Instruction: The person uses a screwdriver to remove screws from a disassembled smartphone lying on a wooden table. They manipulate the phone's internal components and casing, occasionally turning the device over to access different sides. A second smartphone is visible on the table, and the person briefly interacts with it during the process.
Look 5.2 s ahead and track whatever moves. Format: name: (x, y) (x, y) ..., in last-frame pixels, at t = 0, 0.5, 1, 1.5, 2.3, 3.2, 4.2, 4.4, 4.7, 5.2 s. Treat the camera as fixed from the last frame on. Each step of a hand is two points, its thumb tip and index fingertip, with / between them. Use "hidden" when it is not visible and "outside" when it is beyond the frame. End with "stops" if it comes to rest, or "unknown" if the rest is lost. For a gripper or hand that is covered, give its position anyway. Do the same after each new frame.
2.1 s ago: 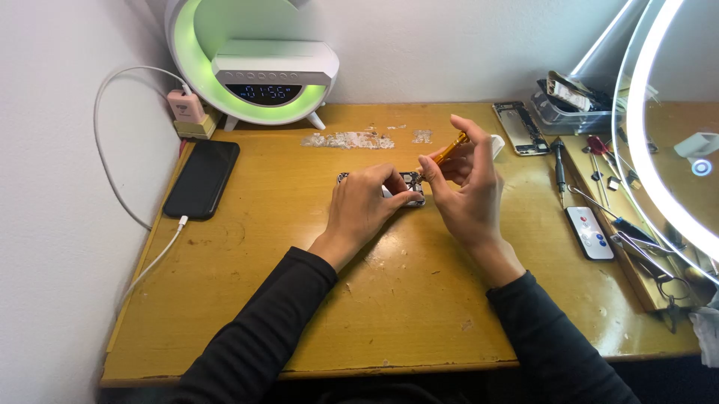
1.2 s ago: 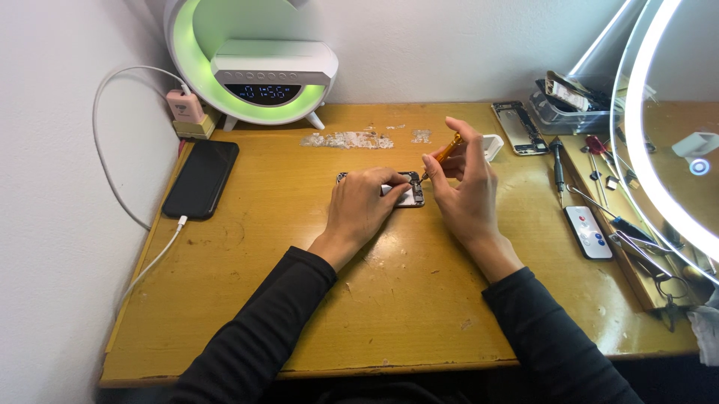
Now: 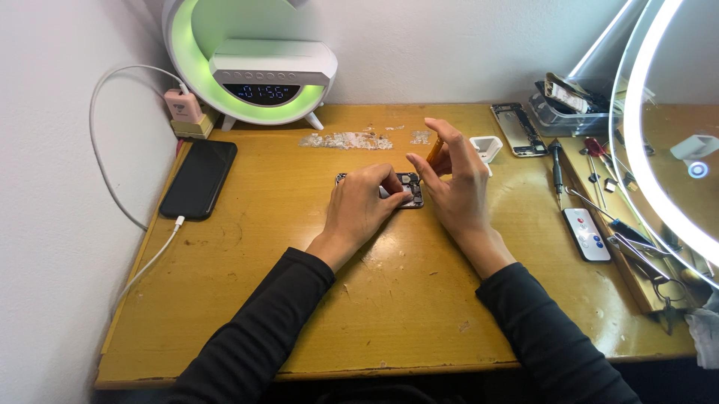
left hand: (405, 196)/(396, 193) (405, 197)/(396, 193) (407, 196)/(397, 193) (405, 196)/(395, 192) (406, 196)/(396, 193) (408, 194)/(396, 193) (406, 183)/(405, 181) (401, 175)/(402, 170) (399, 165)/(395, 157) (388, 154)/(381, 148)
right hand: (411, 155)/(430, 115) (417, 157)/(425, 122) (420, 157)/(427, 120) (429, 155)/(435, 113) (424, 162)/(433, 113) (417, 163)/(451, 118) (427, 162)/(446, 118) (426, 161)/(447, 119) (426, 161)/(446, 120) (414, 165)/(429, 126)

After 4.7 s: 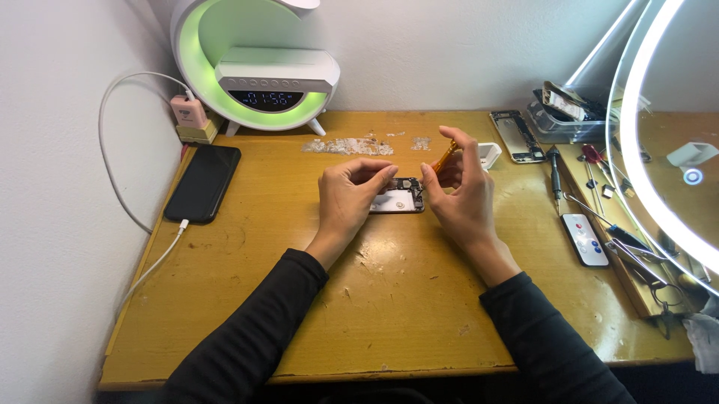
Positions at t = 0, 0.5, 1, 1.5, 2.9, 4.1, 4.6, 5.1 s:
left hand: (398, 170)/(395, 163) (388, 160)/(381, 154) (389, 163)/(381, 155) (394, 171)/(394, 151) (401, 185)/(401, 176) stops
right hand: (425, 167)/(445, 127) (413, 171)/(428, 133) (414, 170)/(430, 131) (418, 167)/(428, 133) (423, 169)/(422, 130) (416, 172)/(422, 132) (418, 171)/(429, 124) (428, 158)/(465, 122)

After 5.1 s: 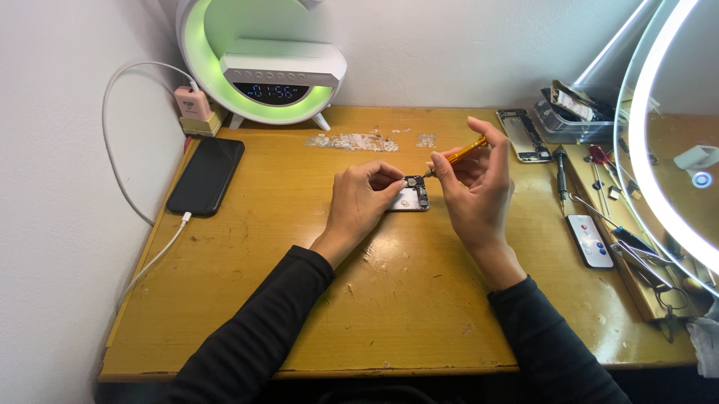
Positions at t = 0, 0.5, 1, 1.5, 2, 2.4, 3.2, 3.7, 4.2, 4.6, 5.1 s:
orange precision screwdriver: (458, 155) (453, 159) (451, 159) (457, 159) (454, 161) (469, 154) (470, 155) (471, 154) (489, 151) stops
opened smartphone with exposed internals: (386, 193) (387, 194) (387, 194) (387, 194) (387, 196) (401, 189) stops
left hand: (402, 185)/(405, 175) (405, 186)/(407, 175) (408, 186)/(407, 174) (403, 186)/(407, 176) (404, 187)/(408, 178) (416, 144)/(427, 140) (436, 147)/(435, 141) (438, 146)/(435, 141) (412, 171)/(408, 162) (434, 176)/(428, 173) (434, 175)/(426, 180)
right hand: (435, 155)/(473, 120) (427, 157)/(461, 139) (427, 158)/(461, 141) (431, 156)/(464, 138) (435, 160)/(455, 130) (451, 148)/(476, 124) (450, 150)/(475, 126) (452, 150)/(476, 126) (472, 140)/(500, 119) stops

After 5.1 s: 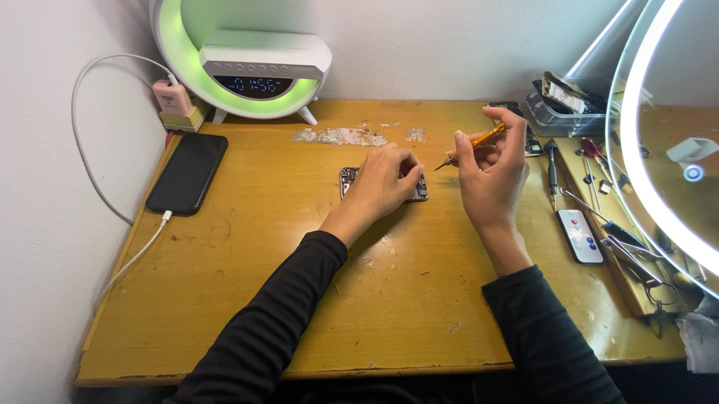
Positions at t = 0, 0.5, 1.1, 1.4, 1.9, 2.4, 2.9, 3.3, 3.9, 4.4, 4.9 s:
orange precision screwdriver: (477, 143) (478, 142) (478, 143) (480, 143) (484, 141) (486, 140) (499, 136) (498, 137) (500, 137) (485, 149) (462, 157)
left hand: (422, 168)/(414, 174) (419, 176)/(415, 179) (415, 178)/(413, 171) (416, 179)/(412, 178) (415, 142)/(411, 146) (409, 141)/(405, 139) (426, 150)/(404, 128) (452, 165)/(420, 127) (449, 172)/(430, 138) (415, 190)/(405, 155) (403, 205)/(391, 165)
right hand: (459, 132)/(488, 109) (460, 132)/(488, 110) (460, 134)/(488, 112) (461, 133)/(489, 111) (466, 131)/(494, 108) (467, 130)/(496, 107) (483, 126)/(514, 104) (482, 125)/(513, 103) (483, 125)/(515, 103) (469, 140)/(496, 112) (444, 154)/(469, 124)

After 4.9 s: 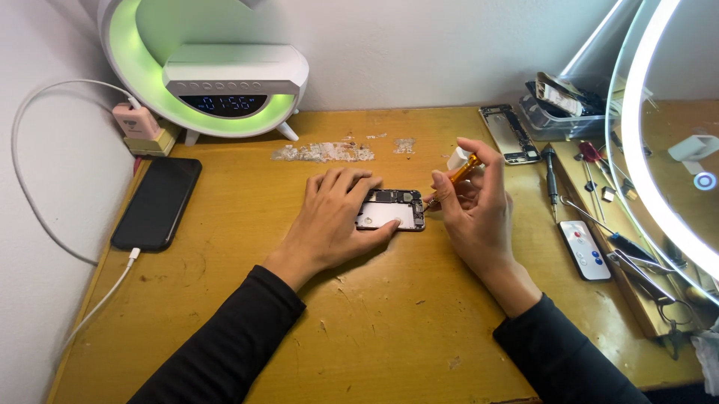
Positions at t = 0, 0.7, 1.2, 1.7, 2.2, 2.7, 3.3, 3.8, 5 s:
orange precision screwdriver: (456, 176) (442, 188) (447, 185) (452, 184) (438, 190) (439, 186) (441, 187) (438, 192) (433, 187)
left hand: (395, 228)/(380, 184) (396, 229)/(381, 188) (395, 228)/(380, 185) (396, 228)/(387, 191) (395, 223)/(382, 215) (388, 215)/(380, 214) (388, 217)/(378, 213) stops
right hand: (436, 174)/(462, 140) (419, 191)/(437, 152) (423, 189)/(453, 152) (424, 188)/(458, 153) (411, 195)/(448, 161) (415, 189)/(444, 161) (417, 189)/(441, 162) (417, 195)/(438, 168) (416, 190)/(428, 156)

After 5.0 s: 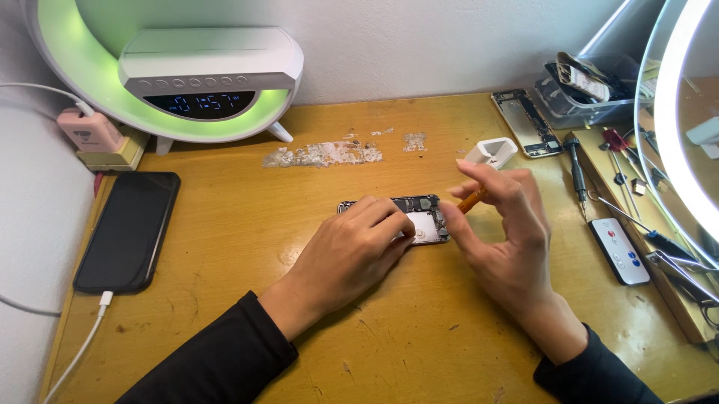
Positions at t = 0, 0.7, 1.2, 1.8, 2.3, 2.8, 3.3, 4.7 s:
orange precision screwdriver: (470, 201) (472, 199) (472, 200) (478, 197) (470, 208) (469, 209) (485, 201) (473, 214)
right hand: (445, 203)/(464, 165) (456, 209)/(462, 165) (443, 209)/(466, 161) (448, 208)/(491, 154) (435, 220)/(481, 182) (432, 223)/(477, 186) (455, 204)/(484, 168) (442, 215)/(471, 183)

